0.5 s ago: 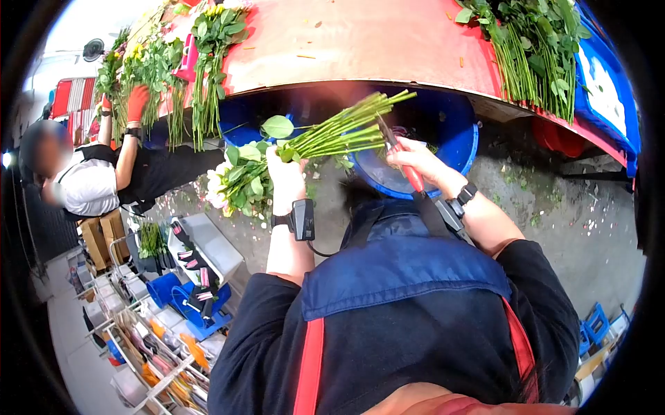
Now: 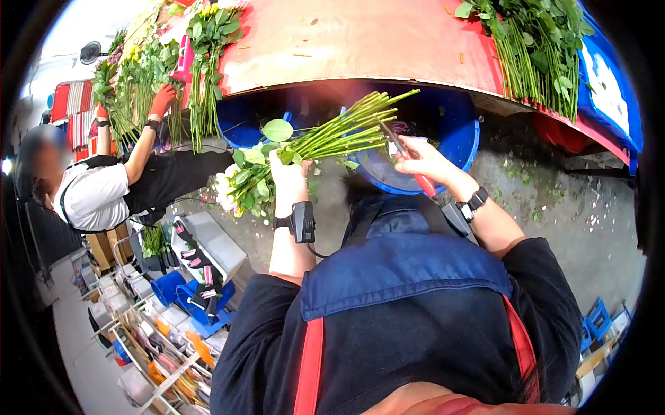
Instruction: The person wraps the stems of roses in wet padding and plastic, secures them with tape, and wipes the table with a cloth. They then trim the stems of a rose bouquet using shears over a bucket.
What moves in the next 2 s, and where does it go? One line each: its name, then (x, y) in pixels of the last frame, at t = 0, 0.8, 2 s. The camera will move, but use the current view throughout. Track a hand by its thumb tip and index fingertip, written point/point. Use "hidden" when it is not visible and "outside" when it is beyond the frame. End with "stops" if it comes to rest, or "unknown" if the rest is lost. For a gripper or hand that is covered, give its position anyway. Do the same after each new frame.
bouquet of pale roses: (297, 151) (299, 152) (307, 162)
left hand: (311, 157)/(295, 147) (314, 162)/(300, 145) (317, 161)/(313, 154)
right hand: (398, 167)/(394, 143) (396, 165)/(391, 157) (400, 168)/(396, 142)

